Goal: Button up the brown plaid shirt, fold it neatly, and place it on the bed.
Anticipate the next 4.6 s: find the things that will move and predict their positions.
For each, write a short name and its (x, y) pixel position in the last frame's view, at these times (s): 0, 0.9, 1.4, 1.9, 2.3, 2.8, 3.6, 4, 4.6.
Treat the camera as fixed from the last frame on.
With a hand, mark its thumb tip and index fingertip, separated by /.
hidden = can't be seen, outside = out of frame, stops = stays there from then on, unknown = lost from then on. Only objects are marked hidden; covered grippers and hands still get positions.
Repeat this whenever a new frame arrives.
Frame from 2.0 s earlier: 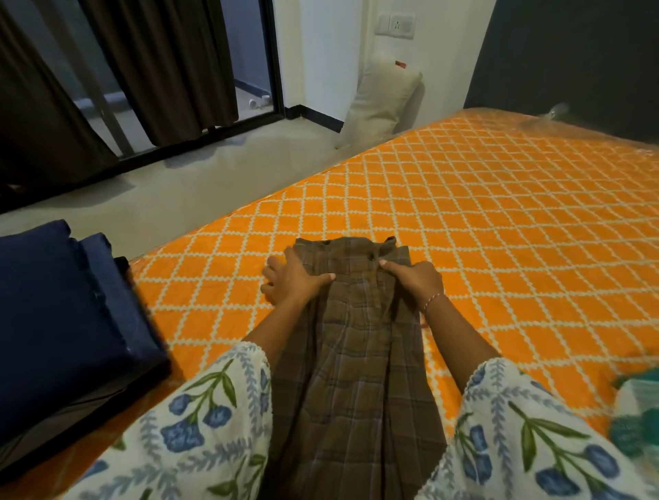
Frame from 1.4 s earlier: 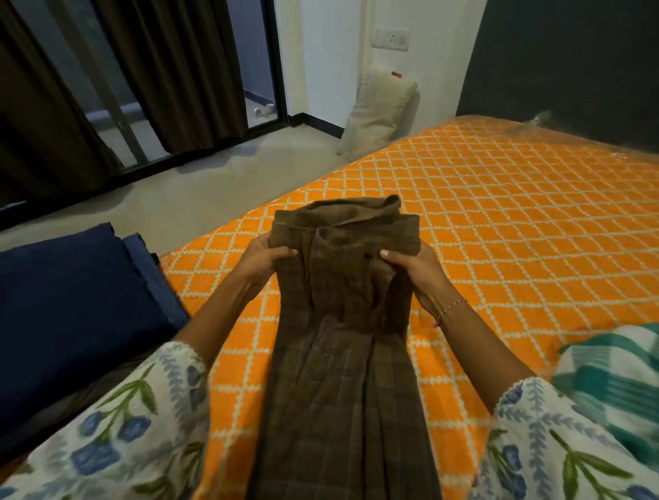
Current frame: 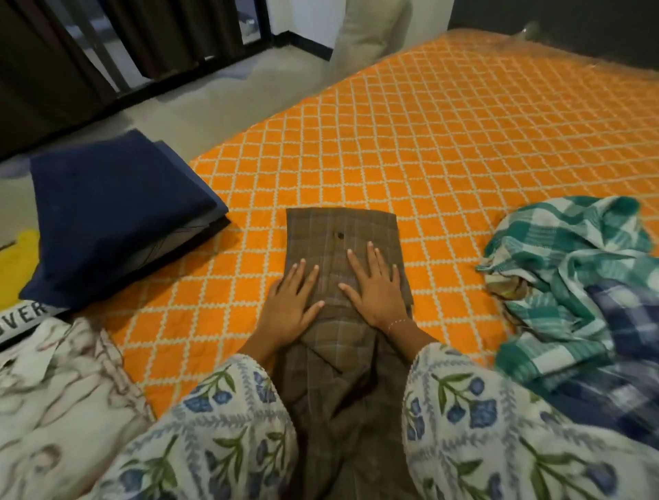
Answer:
brown plaid shirt: (343, 345) (345, 384) (346, 363) (364, 274) (361, 292) (363, 301) (363, 301) (358, 302) (302, 327)
left hand: (326, 297)/(314, 267) (296, 447)/(301, 372) (291, 391)/(301, 366) (307, 245)/(326, 268) (309, 288)/(316, 291) (342, 301)/(322, 285) (358, 277)/(339, 261) (306, 287)/(275, 296) (248, 329)/(244, 314)
right hand: (338, 282)/(352, 249) (421, 440)/(388, 347) (366, 407)/(340, 377) (402, 261)/(386, 279) (409, 287)/(403, 301) (441, 278)/(431, 290) (373, 252)/(392, 226) (412, 275)/(427, 289) (346, 298)/(343, 271)

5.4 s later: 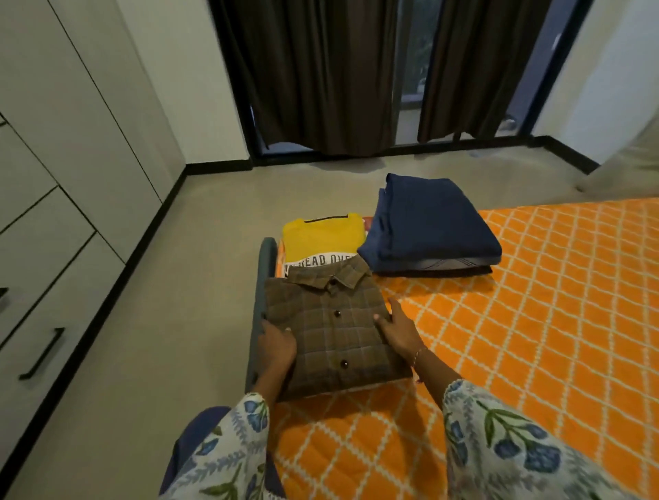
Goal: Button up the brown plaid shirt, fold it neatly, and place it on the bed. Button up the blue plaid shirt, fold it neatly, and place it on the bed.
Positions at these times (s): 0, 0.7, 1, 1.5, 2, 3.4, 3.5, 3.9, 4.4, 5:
left hand: (287, 327)/(265, 320) (643, 358)/(633, 312) outside outside outside outside outside outside outside outside
right hand: (376, 313)/(384, 296) outside outside outside outside outside outside outside outside outside

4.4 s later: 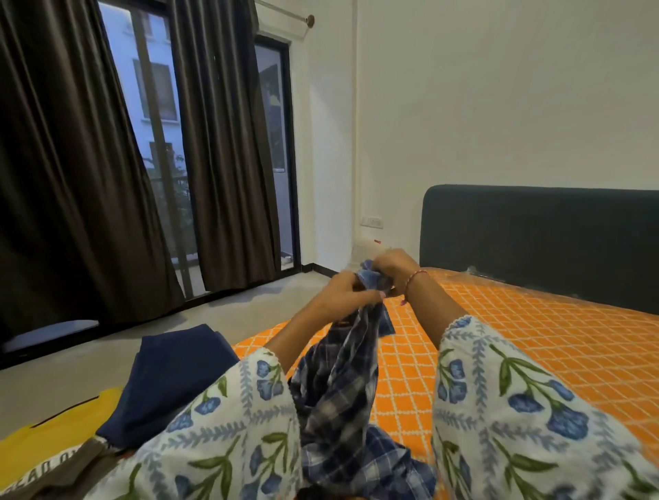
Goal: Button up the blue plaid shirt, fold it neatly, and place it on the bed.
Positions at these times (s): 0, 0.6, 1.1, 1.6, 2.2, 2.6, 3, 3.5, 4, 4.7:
blue plaid shirt: (345, 397) (341, 365) (334, 332) (345, 301) (341, 326) (317, 357) (312, 371) (325, 368) (347, 350) (357, 348)
left hand: (378, 292)/(382, 290) (328, 301)/(326, 300) (296, 213)/(296, 223) (292, 189)/(286, 199) (278, 200)/(295, 201) (311, 199)/(312, 211) (292, 206)/(301, 220) (287, 251)/(286, 253) (320, 261)/(308, 241) (301, 237)/(296, 239)
right hand: (368, 270)/(369, 271) (360, 259)/(358, 242) (401, 223)/(399, 222) (387, 172)/(393, 174) (402, 192)/(391, 197) (363, 255)/(355, 245) (341, 297)/(335, 301) (359, 286)/(365, 286) (395, 220)/(387, 220) (387, 213)/(396, 228)

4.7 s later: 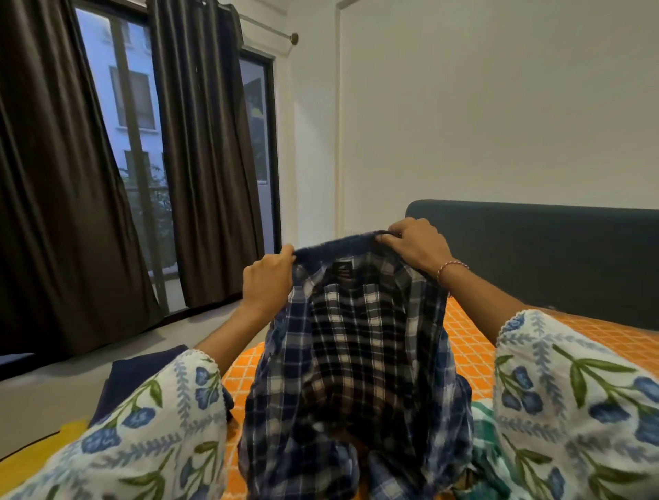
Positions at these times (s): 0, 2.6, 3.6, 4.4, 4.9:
blue plaid shirt: (355, 376) (331, 426) outside outside outside
left hand: (292, 256)/(286, 257) (301, 283)/(296, 279) (312, 498)/(313, 467) outside (309, 462)/(310, 460)
right hand: (379, 231)/(389, 246) (378, 387)/(362, 398) outside/(334, 470) (325, 479)/(324, 481) (329, 450)/(330, 445)

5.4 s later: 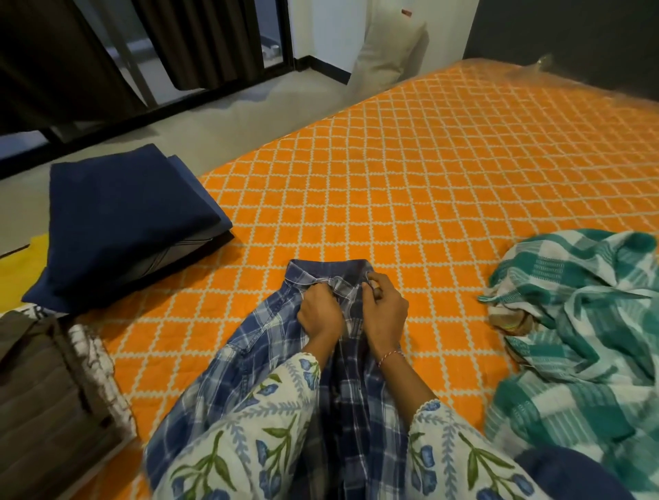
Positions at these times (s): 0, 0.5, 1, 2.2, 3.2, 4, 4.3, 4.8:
blue plaid shirt: (338, 397) (329, 395) (320, 407) (326, 408) (323, 394) (326, 402) (317, 408) (318, 412)
left hand: (324, 296)/(330, 299) (332, 297)/(328, 305) (324, 291)/(330, 303) (325, 301)/(333, 304) (326, 295)/(325, 291) (332, 330)/(333, 338) (316, 325)/(323, 331) (321, 325)/(328, 327)
right hand: (365, 282)/(365, 274) (359, 299)/(357, 308) (344, 292)/(344, 292) (340, 303)/(333, 308) (337, 299)/(339, 300) (357, 325)/(357, 329) (349, 325)/(348, 337) (342, 324)/(332, 327)

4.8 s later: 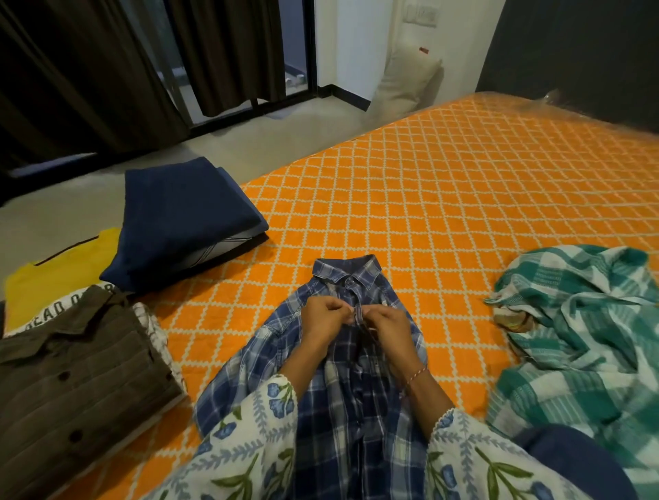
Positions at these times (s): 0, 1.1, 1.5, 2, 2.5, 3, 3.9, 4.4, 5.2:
blue plaid shirt: (342, 383) (341, 384) (337, 395) (344, 406) (340, 406) (341, 413) (341, 412) (339, 408) (336, 406)
left hand: (346, 311)/(352, 311) (347, 304)/(350, 311) (333, 345)/(334, 352) (330, 360)/(340, 361) (336, 353)/(343, 361) (344, 354)/(350, 358) (350, 351)/(350, 349) (351, 352)/(352, 347) (340, 401)/(346, 403)
right hand: (365, 311)/(355, 313) (360, 311)/(356, 309) (355, 327)/(358, 331) (373, 361)/(372, 364) (370, 353)/(373, 363) (359, 353)/(359, 362) (360, 355)/(358, 358) (366, 351)/(363, 356) (364, 423)/(366, 418)

